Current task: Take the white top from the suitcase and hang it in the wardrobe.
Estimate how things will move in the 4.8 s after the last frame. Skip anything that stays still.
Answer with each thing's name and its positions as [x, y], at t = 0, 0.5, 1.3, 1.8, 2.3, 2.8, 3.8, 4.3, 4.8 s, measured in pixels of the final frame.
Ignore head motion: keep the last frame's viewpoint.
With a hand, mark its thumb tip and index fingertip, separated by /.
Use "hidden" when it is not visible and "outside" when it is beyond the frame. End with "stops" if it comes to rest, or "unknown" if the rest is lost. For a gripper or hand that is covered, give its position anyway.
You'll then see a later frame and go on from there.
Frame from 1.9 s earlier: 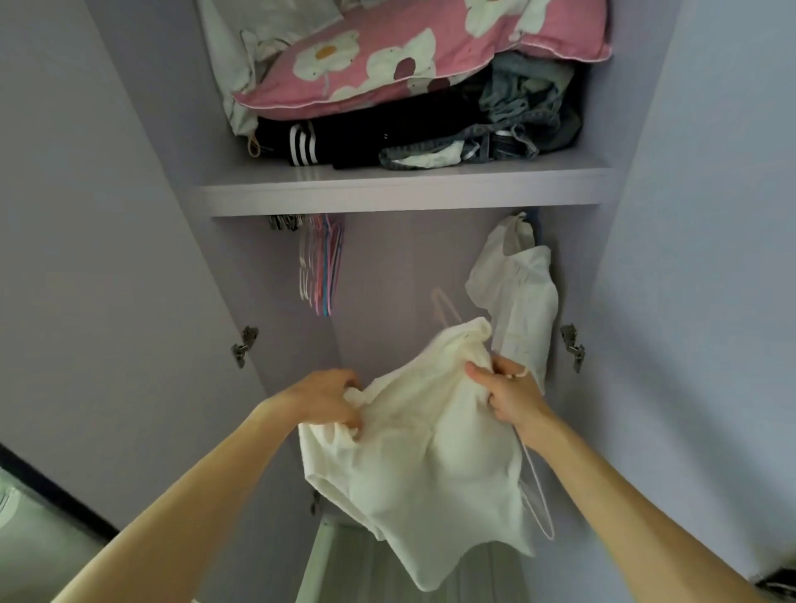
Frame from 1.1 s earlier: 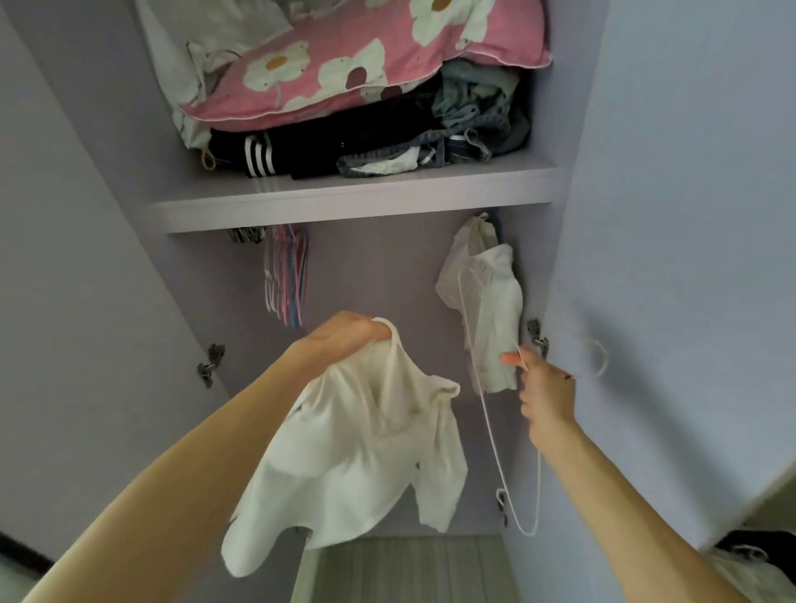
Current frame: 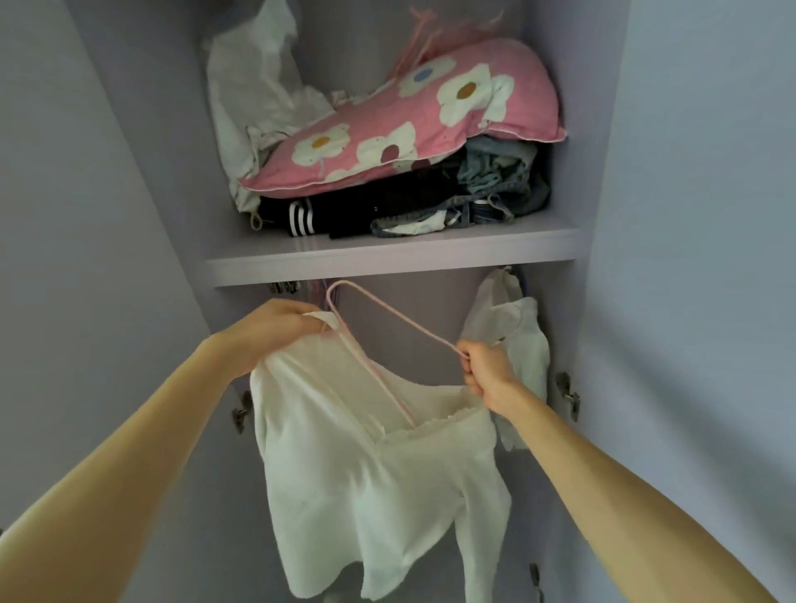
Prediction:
white long-sleeved V-neck top: [373, 466] [370, 450] [369, 464] [388, 464] [396, 479] [395, 488] [406, 520] [417, 518] [421, 505]
pale pink thin hanger: [429, 354] [435, 329] [432, 378] [410, 354] [387, 341] [396, 355] [399, 401] [405, 401] [399, 390]
left hand: [325, 328]/[333, 335] [295, 312]/[306, 316] [287, 335]/[296, 338] [301, 337]/[312, 346] [341, 364]/[316, 387] [359, 369]/[342, 373] [414, 367]/[406, 390] [423, 376]/[411, 395] [378, 376]/[379, 372]
right hand: [458, 351]/[465, 361] [469, 315]/[461, 323] [464, 366]/[475, 380] [413, 337]/[435, 357] [374, 313]/[389, 341] [369, 303]/[394, 350] [475, 403]/[472, 397] [465, 381]/[463, 380] [468, 409]/[475, 427]

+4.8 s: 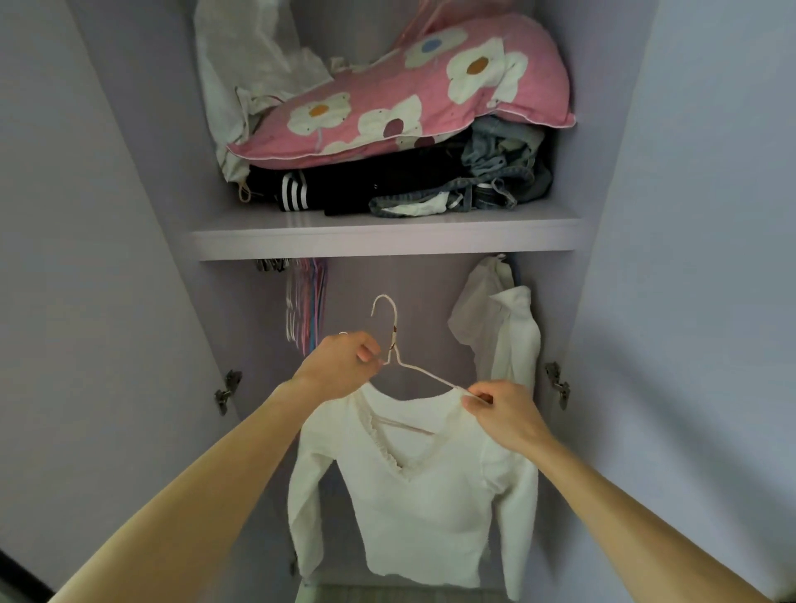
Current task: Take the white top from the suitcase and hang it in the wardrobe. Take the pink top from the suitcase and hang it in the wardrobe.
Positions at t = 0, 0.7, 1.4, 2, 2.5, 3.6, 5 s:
white long-sleeved V-neck top: [417, 491] [486, 408] [480, 340] [484, 353] [475, 346] stops
pale pink thin hanger: [400, 375] [461, 316] [482, 253] [485, 270] stops
left hand: [377, 360]/[378, 357] [388, 275]/[388, 227] [396, 277]/[391, 237] [396, 292]/[389, 232] [453, 438]/[470, 401] outside outside
right hand: [468, 396]/[474, 415] [477, 333]/[478, 341] [483, 289]/[491, 287] [478, 312]/[500, 301] [522, 479]/[522, 459] outside outside

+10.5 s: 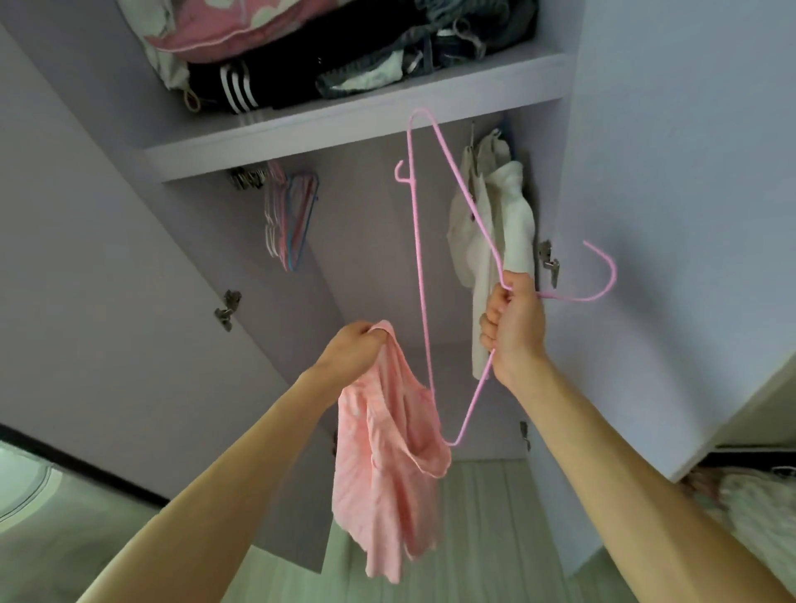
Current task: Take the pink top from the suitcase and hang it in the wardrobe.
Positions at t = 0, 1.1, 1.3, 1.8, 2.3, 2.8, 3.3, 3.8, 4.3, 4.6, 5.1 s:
pink checked top: [388, 454] [395, 373] [399, 374] [391, 389] [409, 354] [411, 382] [379, 383] [378, 403] [429, 389] [426, 368] [455, 284]
bright pink hanger: [466, 280] [434, 298] [442, 305] [383, 290] [401, 276] [396, 300] [351, 305] [351, 323] [366, 298] [375, 271] [412, 193]
left hand: [384, 322]/[386, 343] [264, 277]/[266, 278] [253, 282]/[258, 285] [342, 302]/[337, 302] [288, 349]/[289, 357] [304, 350]/[309, 316] [350, 293]/[333, 320] [357, 299]/[354, 324] [370, 272]/[363, 294] [372, 261]/[362, 254] [366, 175]/[351, 113]
right hand: [499, 279]/[512, 306] [451, 293]/[461, 316] [440, 299]/[464, 317] [381, 274]/[405, 288] [401, 251]/[417, 280] [385, 279]/[411, 309] [427, 308]/[444, 332] [419, 317]/[439, 345] [409, 305]/[419, 323] [420, 280]/[429, 300] [429, 215]/[421, 218]

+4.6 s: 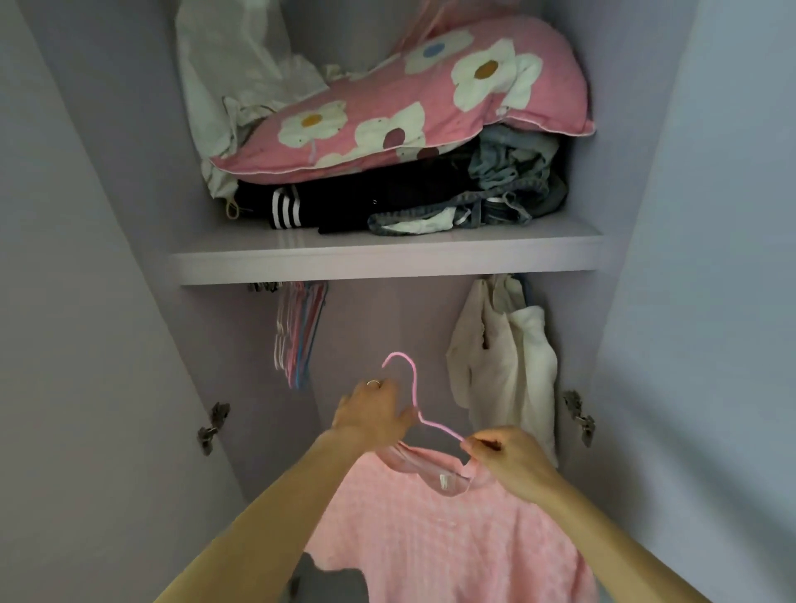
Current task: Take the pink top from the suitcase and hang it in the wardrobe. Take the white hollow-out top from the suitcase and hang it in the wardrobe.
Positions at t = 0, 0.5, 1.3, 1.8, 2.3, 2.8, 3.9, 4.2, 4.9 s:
pink checked top: [448, 535] [472, 421] [473, 372] [465, 372] stops
bright pink hanger: [419, 425] [448, 327] [457, 292] stops
left hand: [412, 408]/[396, 395] [402, 307]/[403, 253] [400, 311]/[402, 253] [413, 327]/[419, 282] outside outside outside outside outside
right hand: [465, 439]/[476, 465] [459, 352]/[451, 354] [461, 315]/[469, 308] [476, 345]/[483, 328] outside outside outside outside outside

